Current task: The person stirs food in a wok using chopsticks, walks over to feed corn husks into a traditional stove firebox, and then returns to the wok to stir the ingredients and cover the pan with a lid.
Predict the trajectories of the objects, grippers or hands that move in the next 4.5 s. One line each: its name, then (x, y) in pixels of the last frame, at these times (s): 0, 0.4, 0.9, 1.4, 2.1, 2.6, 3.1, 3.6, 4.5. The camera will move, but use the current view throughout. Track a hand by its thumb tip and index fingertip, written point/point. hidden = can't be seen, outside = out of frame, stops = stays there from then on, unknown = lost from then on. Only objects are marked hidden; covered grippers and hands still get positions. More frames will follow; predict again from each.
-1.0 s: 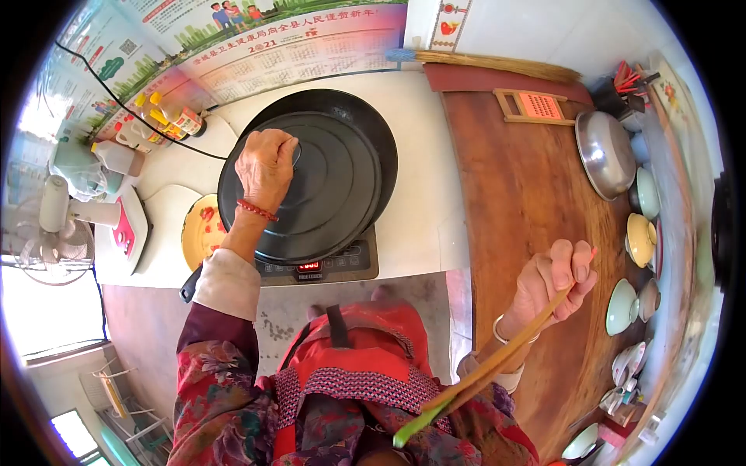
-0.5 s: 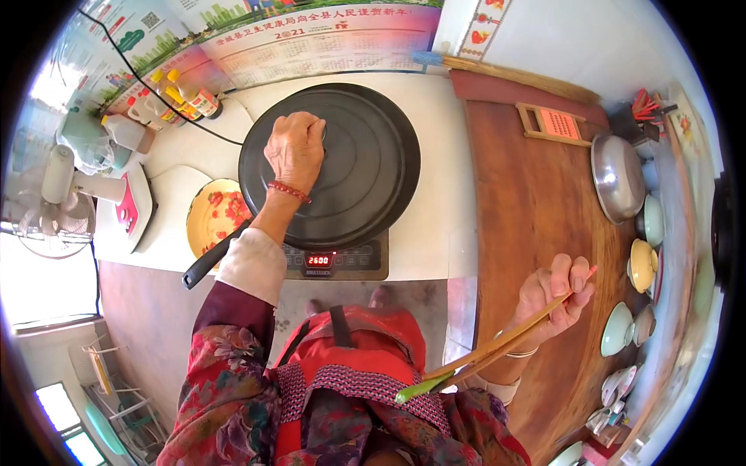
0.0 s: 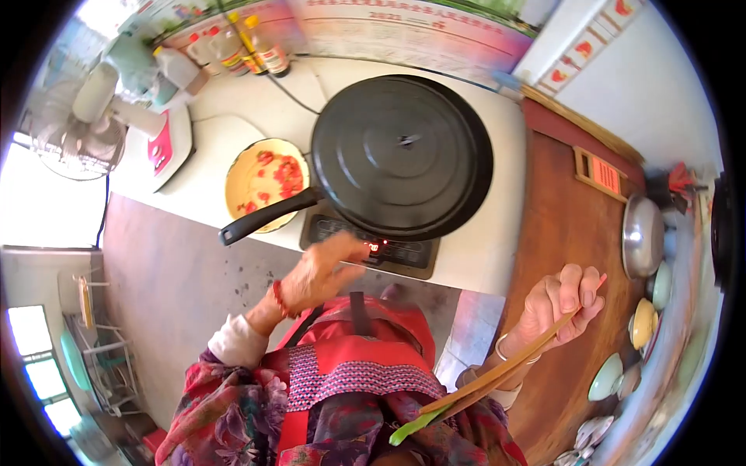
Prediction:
pair of wooden chopsticks: (516, 356) (395, 384) (377, 283) (450, 380) (347, 276) (147, 306) (204, 233) (234, 217) hidden
green vegetable piece: (415, 426) (293, 442) (302, 279) (347, 463) hidden hidden hidden hidden hidden
left hand: (360, 272)/(365, 252) (270, 317)/(271, 312) (249, 315)/(252, 313) (262, 339)/(265, 337) (257, 355)/(263, 355) (245, 391)/(251, 391) (237, 398)/(241, 398) (224, 387)/(230, 386) (211, 416)/(217, 414)
right hand: (602, 296)/(585, 302) (512, 296)/(481, 307) (462, 263)/(440, 265) (547, 274)/(526, 284) (401, 186)/(383, 211) (143, 301)/(147, 295) (206, 254)/(204, 243) (245, 235)/(232, 225) (171, 341)/(168, 336)

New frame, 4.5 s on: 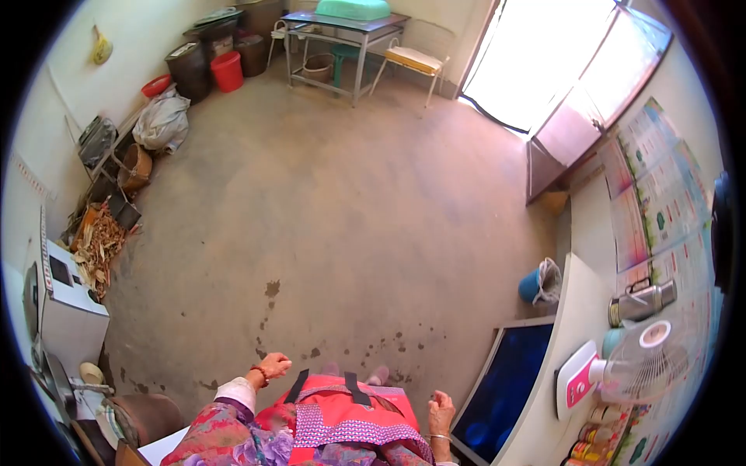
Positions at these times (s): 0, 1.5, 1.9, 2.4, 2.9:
left hand: (290, 363)/(288, 363) (333, 170)/(328, 178) (336, 159)/(331, 169) (351, 91)/(349, 96) (370, 70)/(367, 74)
right hand: (434, 402)/(438, 392) (436, 210)/(437, 213) (435, 117)/(433, 119) (424, 106)/(424, 109) (440, 92)/(439, 96)

